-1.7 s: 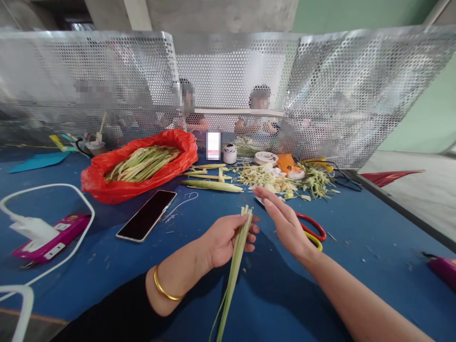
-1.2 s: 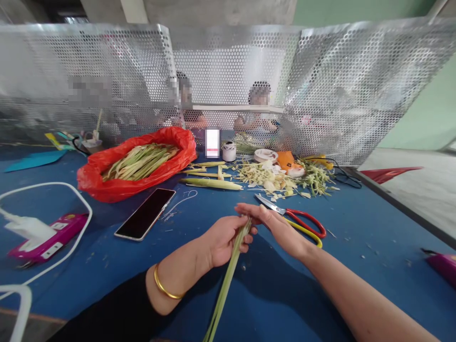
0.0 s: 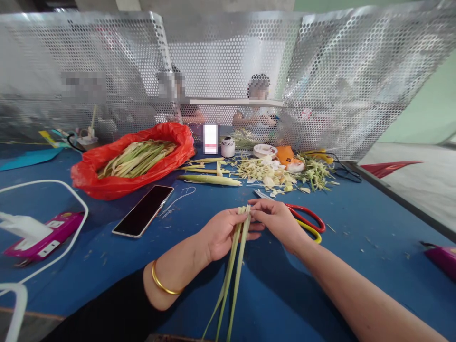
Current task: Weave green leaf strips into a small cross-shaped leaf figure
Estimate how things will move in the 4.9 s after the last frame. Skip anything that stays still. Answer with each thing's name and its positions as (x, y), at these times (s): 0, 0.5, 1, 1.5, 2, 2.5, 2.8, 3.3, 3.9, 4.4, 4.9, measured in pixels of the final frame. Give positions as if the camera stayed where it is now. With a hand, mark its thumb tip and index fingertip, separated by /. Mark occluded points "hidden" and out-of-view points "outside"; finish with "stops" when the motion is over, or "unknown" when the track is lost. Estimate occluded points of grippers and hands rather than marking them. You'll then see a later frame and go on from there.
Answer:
bunch of green leaf strips: (235, 260) (232, 264) (235, 265) (223, 244) (228, 264) (230, 265) (231, 265) (237, 265) (232, 268) (231, 266) (228, 257)
left hand: (253, 214)/(259, 211) (251, 211)/(250, 212) (242, 207)/(245, 207) (227, 187)/(227, 183) (247, 210)/(253, 212) (251, 212)/(254, 218) (255, 216)/(254, 221) (255, 218)/(257, 221) (261, 220)/(256, 219) (264, 223)/(264, 229) (259, 218)/(264, 228)
right hand: (250, 211)/(252, 218) (251, 213)/(252, 221) (256, 210)/(256, 217) (265, 203)/(263, 207) (261, 202)/(260, 206) (254, 207)/(250, 211) (251, 208)/(245, 210) (253, 204)/(238, 201) (247, 207)/(251, 219) (248, 210)/(255, 219) (258, 192)/(255, 211)

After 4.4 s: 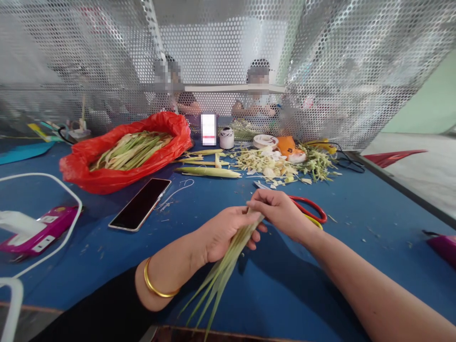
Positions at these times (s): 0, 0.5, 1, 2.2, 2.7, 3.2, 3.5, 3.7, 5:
bunch of green leaf strips: (229, 258) (227, 249) (223, 252) (226, 249) (260, 169) (221, 182) (218, 177) (217, 178) (248, 235)
left hand: (264, 215)/(263, 221) (258, 210)/(263, 220) (260, 213)/(261, 224) (264, 209)/(262, 223) (219, 186)/(221, 185) (233, 180)/(236, 180) (222, 174)/(228, 174) (218, 172)/(227, 176) (262, 208)/(268, 226)
right hand: (247, 202)/(254, 211) (258, 184)/(255, 203) (248, 206)/(249, 208) (249, 199)/(256, 209) (294, 164)/(303, 171) (258, 190)/(261, 198) (250, 197)/(253, 204) (243, 201)/(247, 209) (258, 188)/(260, 198)

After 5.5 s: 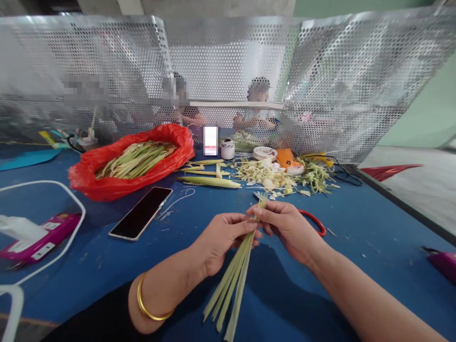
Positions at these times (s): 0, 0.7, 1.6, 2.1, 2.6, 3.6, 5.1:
bunch of green leaf strips: (241, 261) (239, 248) (182, 209) (158, 209) (166, 205) (155, 209) (159, 212)
thin white string: (177, 199) (177, 199) (177, 199) (177, 199) (180, 194) (185, 182) (186, 191)
left hand: (262, 222)/(262, 227) (250, 208)/(253, 214) (179, 172)/(184, 168) (158, 177)/(157, 175) (167, 180)/(165, 180) (172, 180)/(171, 182) (181, 187)/(176, 188)
right hand: (252, 210)/(251, 217) (252, 202)/(249, 212) (237, 225)/(236, 228) (202, 193)/(201, 195) (193, 191)/(197, 187) (190, 178)/(194, 180) (185, 180)/(189, 182)

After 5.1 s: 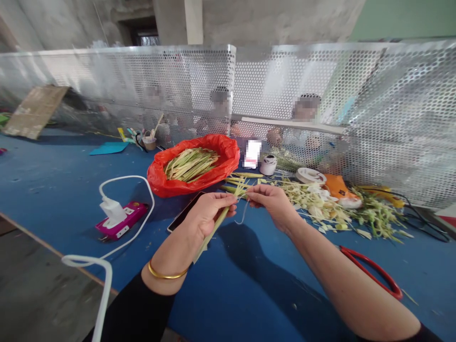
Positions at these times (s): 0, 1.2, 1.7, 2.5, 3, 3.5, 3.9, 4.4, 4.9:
bunch of green leaf strips: (219, 219) (223, 224) (220, 217) (204, 207) (225, 226) (274, 241) (277, 254) (295, 275) (288, 266)
thin white string: (245, 204) (249, 207) (251, 204) (280, 193) (245, 201) (326, 227) (325, 232) (332, 247) (327, 247)
left hand: (240, 199)/(236, 199) (245, 201)/(239, 201) (231, 191)/(230, 193) (205, 178)/(207, 175) (234, 193)/(237, 192) (293, 207)/(293, 208) (295, 224)/(298, 227) (317, 243)/(321, 245) (313, 241)/(312, 242)
right hand: (246, 194)/(246, 195) (249, 197)/(250, 198) (254, 194)/(255, 195) (290, 179)/(288, 180) (245, 190)/(234, 191) (327, 229)/(317, 236) (342, 233)/(331, 238) (332, 244)/(323, 251) (333, 247)/(325, 252)

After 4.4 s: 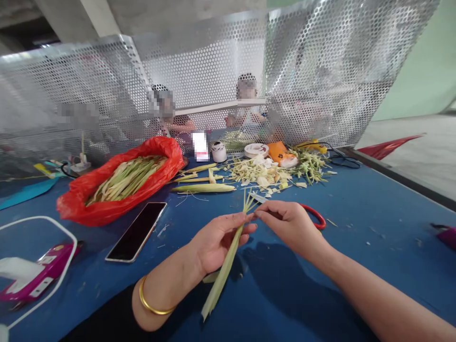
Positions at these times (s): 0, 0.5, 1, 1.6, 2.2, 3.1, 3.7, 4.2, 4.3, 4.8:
bunch of green leaf strips: (231, 255) (223, 249) (232, 243) (247, 237) (224, 234) (222, 235) (239, 228) (225, 227) (226, 227) (231, 229)
thin white string: (254, 215) (249, 217) (251, 230) (251, 248) (243, 230) (246, 227) (252, 234) (243, 224) (241, 228) (249, 229)
left hand: (247, 216)/(251, 216) (245, 215)/(242, 217) (253, 230)/(250, 230) (262, 237)/(259, 237) (247, 213)/(244, 216) (244, 222)/(250, 222) (252, 224)/(253, 215) (239, 212)/(241, 207) (241, 214)/(243, 209) (251, 219)/(249, 218)
right hand: (257, 212)/(254, 221) (257, 215)/(254, 222) (262, 226)/(254, 236) (255, 222)/(261, 229) (254, 231)/(247, 239) (255, 232)/(249, 241) (248, 224)/(254, 232) (251, 233)/(246, 240) (249, 235)/(246, 242) (249, 217)/(251, 220)

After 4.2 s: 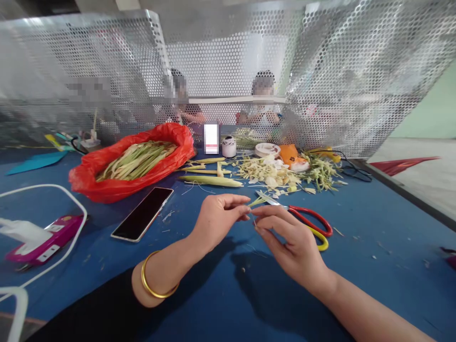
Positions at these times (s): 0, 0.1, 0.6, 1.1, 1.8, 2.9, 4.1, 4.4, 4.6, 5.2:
bunch of green leaf strips: (234, 219) (235, 220) (240, 223) (241, 224) (237, 220) (233, 240) (228, 220) (226, 228) (232, 232) (231, 215)
thin white string: (253, 219) (251, 223) (258, 225) (261, 224) (259, 213) (267, 230) (252, 220) (253, 226) (266, 224) (254, 219)
left hand: (250, 207)/(252, 202) (250, 209)/(253, 205) (261, 216)/(259, 214) (262, 217)/(266, 217) (255, 208)/(255, 210) (260, 243)/(268, 249) (250, 212)/(256, 214) (251, 222)/(259, 228) (258, 235)/(266, 242) (249, 208)/(255, 208)
right hand: (261, 229)/(256, 235) (260, 230)/(256, 237) (260, 213)/(261, 216) (261, 212)/(264, 220) (268, 215)/(264, 223) (271, 216)/(271, 225) (261, 226)/(258, 237) (264, 224)/(263, 236) (269, 215)/(272, 225) (254, 227)/(259, 234)

